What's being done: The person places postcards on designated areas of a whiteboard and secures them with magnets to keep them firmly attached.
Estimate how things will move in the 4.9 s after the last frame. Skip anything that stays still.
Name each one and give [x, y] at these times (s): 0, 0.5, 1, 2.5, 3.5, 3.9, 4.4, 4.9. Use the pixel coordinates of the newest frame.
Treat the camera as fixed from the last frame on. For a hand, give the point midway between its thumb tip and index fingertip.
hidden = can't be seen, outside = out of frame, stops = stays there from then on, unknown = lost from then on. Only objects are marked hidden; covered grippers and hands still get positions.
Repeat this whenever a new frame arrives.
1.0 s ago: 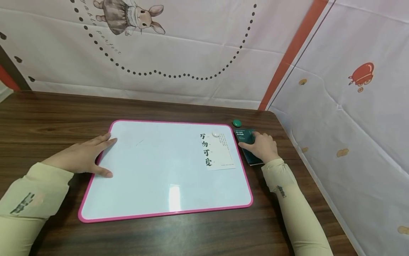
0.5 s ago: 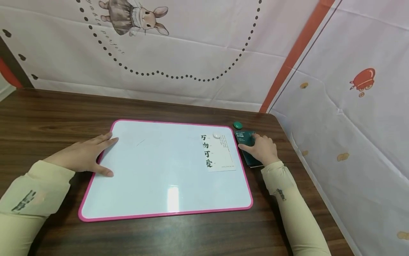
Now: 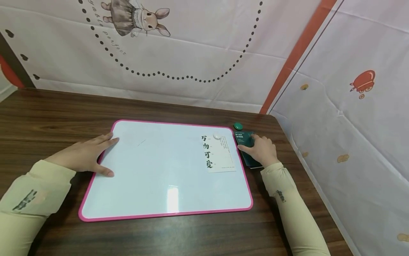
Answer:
dark green postcard: [251, 149] [250, 149] [248, 149] [238, 145] [233, 145] [230, 145] [221, 145] [213, 146]
right hand: [245, 141] [243, 141] [242, 141] [230, 138] [226, 137] [221, 137] [213, 137] [205, 139]

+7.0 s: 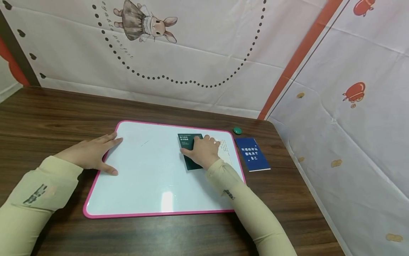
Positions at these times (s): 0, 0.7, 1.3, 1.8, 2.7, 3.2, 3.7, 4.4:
right hand: [186, 145] [181, 146] [181, 147] [181, 148] [186, 142] [191, 138] [203, 133] [218, 130]

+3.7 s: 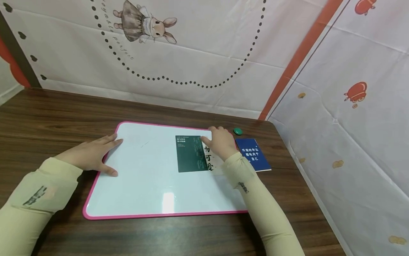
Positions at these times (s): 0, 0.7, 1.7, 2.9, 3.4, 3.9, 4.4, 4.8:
right hand: [203, 133] [218, 130] [226, 131] [237, 130] [242, 130] stops

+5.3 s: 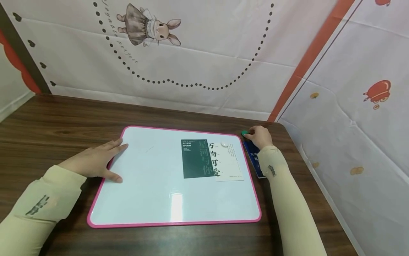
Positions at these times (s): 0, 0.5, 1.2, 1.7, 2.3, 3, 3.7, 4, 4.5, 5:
round green magnet: [245, 134] [245, 133] [244, 133] [244, 133] [242, 131] [239, 131] [233, 129] [230, 129] [227, 130] [222, 132]
right hand: [246, 132] [243, 133] [242, 133] [243, 133] [240, 131] [236, 131] [230, 129] [228, 130] [225, 130] [220, 132]

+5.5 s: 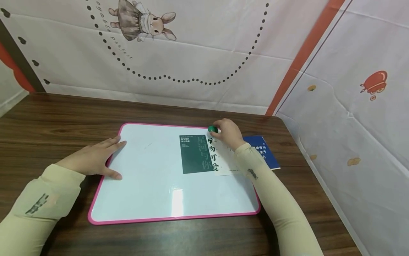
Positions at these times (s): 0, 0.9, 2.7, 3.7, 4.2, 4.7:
round green magnet: [212, 129] [206, 131] [200, 134] stops
right hand: [209, 129] [203, 132] [196, 134] [195, 135] unknown

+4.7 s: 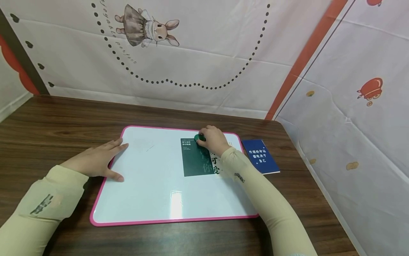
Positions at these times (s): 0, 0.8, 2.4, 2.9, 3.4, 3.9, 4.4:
right hand: [196, 138] [197, 135] [205, 132] [210, 131] [216, 130] [223, 127] unknown

